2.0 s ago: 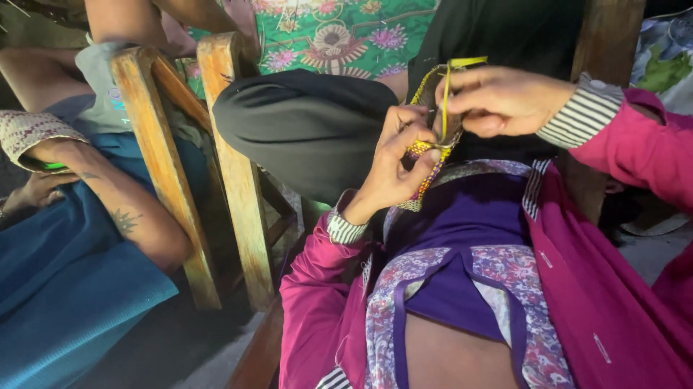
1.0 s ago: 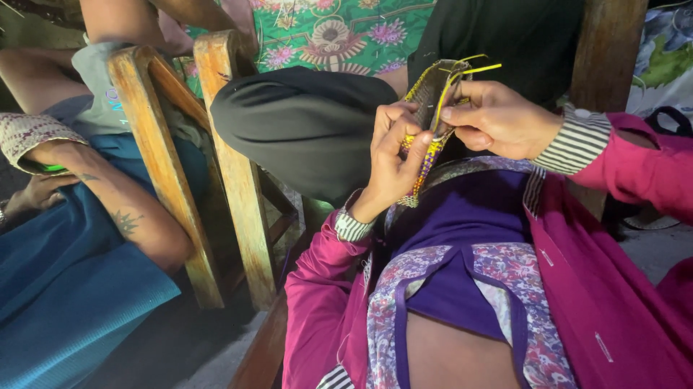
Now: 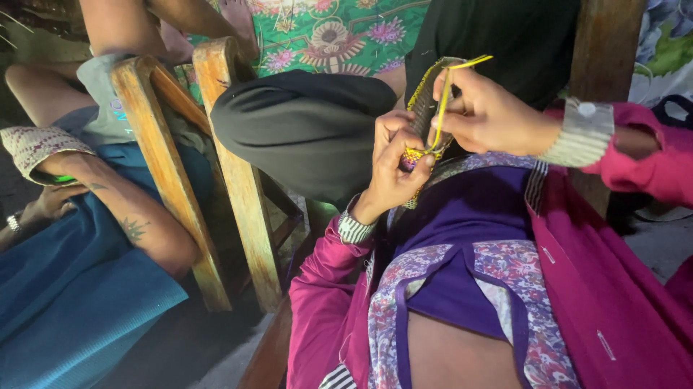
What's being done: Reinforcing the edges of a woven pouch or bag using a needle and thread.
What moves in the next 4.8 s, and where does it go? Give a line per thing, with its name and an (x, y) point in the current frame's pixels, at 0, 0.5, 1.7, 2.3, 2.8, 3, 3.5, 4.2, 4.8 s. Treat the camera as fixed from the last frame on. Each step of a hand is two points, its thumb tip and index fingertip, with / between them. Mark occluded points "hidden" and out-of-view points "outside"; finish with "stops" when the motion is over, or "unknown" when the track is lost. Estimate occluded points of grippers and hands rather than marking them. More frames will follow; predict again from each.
woven checkered pouch: (430, 113) (434, 124) (393, 107) (390, 103) stops
long flat metal needle: hidden hidden (458, 154) (480, 163) (498, 167) (510, 166) (566, 170) (523, 134) (542, 81)
yellow binding strip: (443, 103) (443, 118) (405, 115) (422, 118) (417, 128) (438, 145) (455, 155) (450, 164) (468, 161)
left hand: (432, 157)/(423, 150) (436, 164)/(430, 157) (426, 152)/(414, 138) (426, 148)/(417, 136) (417, 137)/(418, 138) (417, 139)/(421, 137) (424, 147)/(426, 137) (427, 147)/(431, 136) (436, 160)/(438, 135)
right hand: (444, 129)/(439, 101) (440, 118)/(422, 116) (446, 154)/(442, 146) (461, 153)/(468, 162) (448, 142)/(452, 154) (451, 139)/(458, 153) (498, 178)/(488, 169) (481, 189)/(481, 182) (479, 121)/(482, 137)

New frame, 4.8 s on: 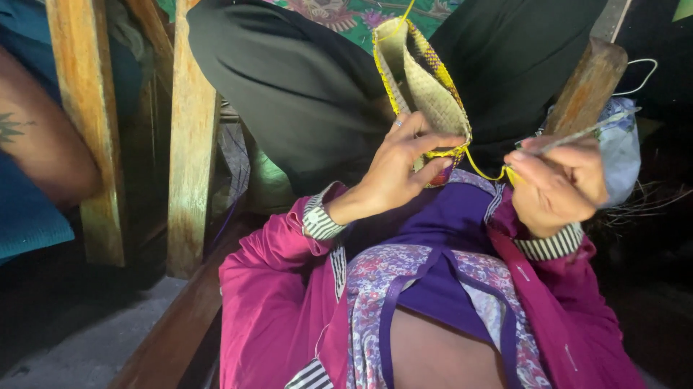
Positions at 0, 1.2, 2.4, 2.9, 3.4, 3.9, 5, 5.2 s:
woven checkered pouch: (422, 92) (421, 89) (434, 84) (434, 84) (451, 83) (446, 90) (437, 89) (438, 89)
long flat metal needle: (585, 132) hidden (488, 135) (478, 158) (491, 173) (472, 177) (447, 160) (442, 157)
yellow binding strip: (484, 176) (482, 164) (530, 140) (530, 156) (524, 191) (472, 179) (485, 156) (482, 145)
left hand: (444, 165)/(461, 143) (459, 161)/(469, 132) (444, 162)/(445, 153) (448, 167)/(452, 156) (453, 182)/(456, 179) (451, 169)/(450, 172) (436, 158)/(429, 164) (433, 156)/(426, 162)
right hand: (506, 144)/(511, 160) (505, 162)/(488, 174) (539, 129)/(544, 122) (552, 151)/(551, 150) (535, 183)/(548, 190) (482, 162)/(465, 161) (471, 146)/(466, 151) (461, 140)/(458, 141)

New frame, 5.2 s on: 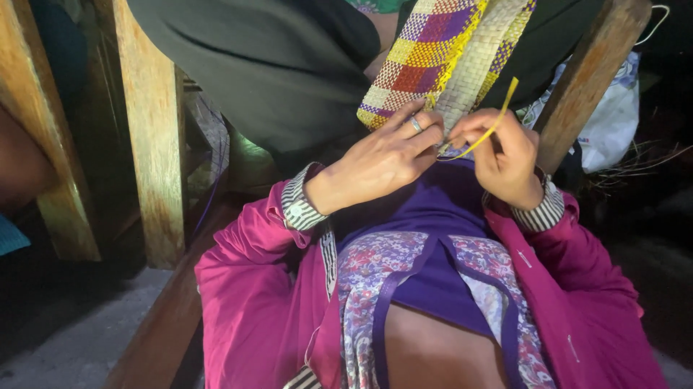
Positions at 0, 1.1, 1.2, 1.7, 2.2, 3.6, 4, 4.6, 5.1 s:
woven checkered pouch: (444, 65) (431, 56) (431, 55) (433, 57) (431, 49) (410, 120) (411, 120) (439, 70) (437, 86)
long flat metal needle: (447, 144) hidden hidden hidden hidden (427, 55) hidden hidden hidden
yellow binding strip: (493, 130) (452, 99) (448, 98) (437, 98) (416, 67) (420, 47) (406, 64) (412, 51) (413, 89)
left hand: (438, 144)/(429, 150) (420, 150)/(422, 134) (420, 148)/(422, 132) (428, 148)/(425, 140) (411, 125)/(419, 113) (406, 96)/(404, 86) (400, 109)/(402, 99) (404, 87)/(406, 87) (403, 104)/(409, 95)
right hand: (468, 124)/(465, 125) (455, 100)/(447, 95) (454, 108)/(443, 99) (450, 105)/(438, 97) (430, 84)/(423, 77) (416, 72)/(411, 64) (407, 78)/(407, 86) (417, 110)/(427, 89) (431, 154)/(426, 153)

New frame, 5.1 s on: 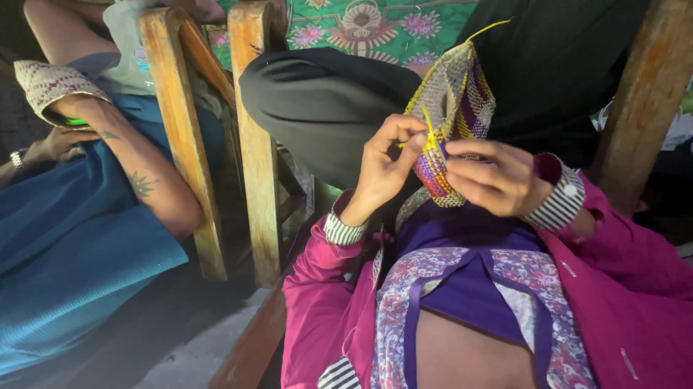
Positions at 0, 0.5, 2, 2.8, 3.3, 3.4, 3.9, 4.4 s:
woven checkered pouch: (450, 117) (453, 114) (444, 115) (443, 108) (428, 65) (433, 71) (440, 81) (463, 74)
long flat metal needle: hidden (479, 204) hidden hidden (493, 176) (500, 174) (512, 178) (524, 182)
yellow binding strip: (429, 124) (445, 136) (447, 211) (462, 164) (469, 152) (484, 144) (484, 158) (504, 166)
left hand: (423, 137)/(427, 130) (436, 154)/(440, 138) (440, 140)/(442, 146) (452, 162)/(449, 152) (447, 141)/(448, 138) (447, 138)/(446, 133) (457, 141)/(454, 131) (481, 151)/(490, 143)
right hand: (449, 176)/(446, 176) (456, 170)/(443, 161) (454, 175)/(448, 185) (505, 149)/(505, 155) (496, 148)/(491, 130) (507, 149)/(514, 124) (527, 178)/(513, 169) (542, 195)/(526, 180)

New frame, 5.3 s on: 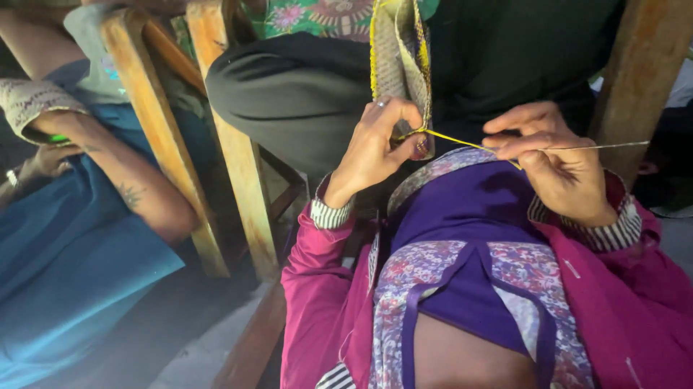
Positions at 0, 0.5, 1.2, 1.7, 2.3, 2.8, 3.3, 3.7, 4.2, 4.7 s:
woven checkered pouch: (402, 70) (413, 71) (443, 62) (432, 63) (416, 40) (423, 54) (449, 65) (476, 72) stops
long flat metal needle: (590, 147) (511, 76) (432, 109) (382, 130) (344, 83) (373, 73) (495, 133) (497, 163) (498, 152) (497, 150)
yellow binding strip: (463, 143) (464, 136) (452, 130) (419, 144) (399, 121) (444, 137) (487, 151) (491, 162) (496, 150) (495, 149)
left hand: (416, 144)/(416, 126) (432, 146)/(431, 132) (446, 168)/(450, 154) (446, 152)/(441, 128) (412, 134)/(415, 132) (429, 145)/(428, 123) (442, 144)/(444, 142) (445, 145)/(444, 148) (454, 156)/(444, 96) (451, 157)/(454, 149)
right hand: (511, 150)/(501, 152) (499, 119)/(500, 122) (427, 116)/(425, 115) (401, 141)/(391, 136) (373, 101)/(363, 98) (406, 107)/(396, 108) (516, 166)/(508, 146) (523, 178)/(523, 173) (549, 153)/(520, 148) (537, 153)/(513, 145)

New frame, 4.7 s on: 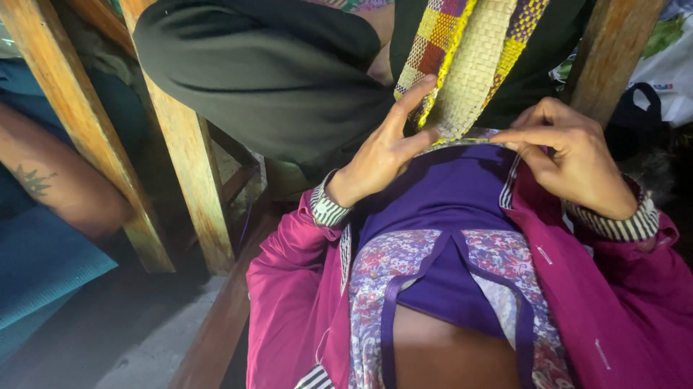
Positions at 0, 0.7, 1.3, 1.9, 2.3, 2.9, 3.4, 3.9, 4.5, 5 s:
woven checkered pouch: (468, 59) (465, 59) (498, 52) (536, 75) (478, 84) (456, 108) (467, 103) (493, 96) (505, 87) (498, 85)
long flat metal needle: (476, 140) (514, 115) (519, 120) (482, 90) (479, 43) outside outside (454, 48) (421, 106) (430, 115)
yellow binding strip: (474, 139) (495, 141) (483, 160) (449, 164) (454, 133) (421, 98) (420, 94) (424, 105) (436, 119) hidden
left hand: (431, 145)/(436, 137) (413, 143)/(437, 134) (433, 140)/(433, 134) (416, 108)/(408, 59) (400, 96)/(404, 58) (407, 110)/(426, 63) (410, 108)/(419, 65) (402, 114)/(396, 74) (401, 107)/(403, 63) (414, 111)/(409, 71)
right hand: (514, 146)/(494, 136) (536, 133)/(530, 124) (513, 158)/(512, 153) (478, 133)/(484, 108) (478, 106)/(468, 63) (456, 44)/(476, 3) (471, 16)/outside (441, 114)/(435, 105) (448, 133)/(431, 112) (461, 136)/(436, 115)

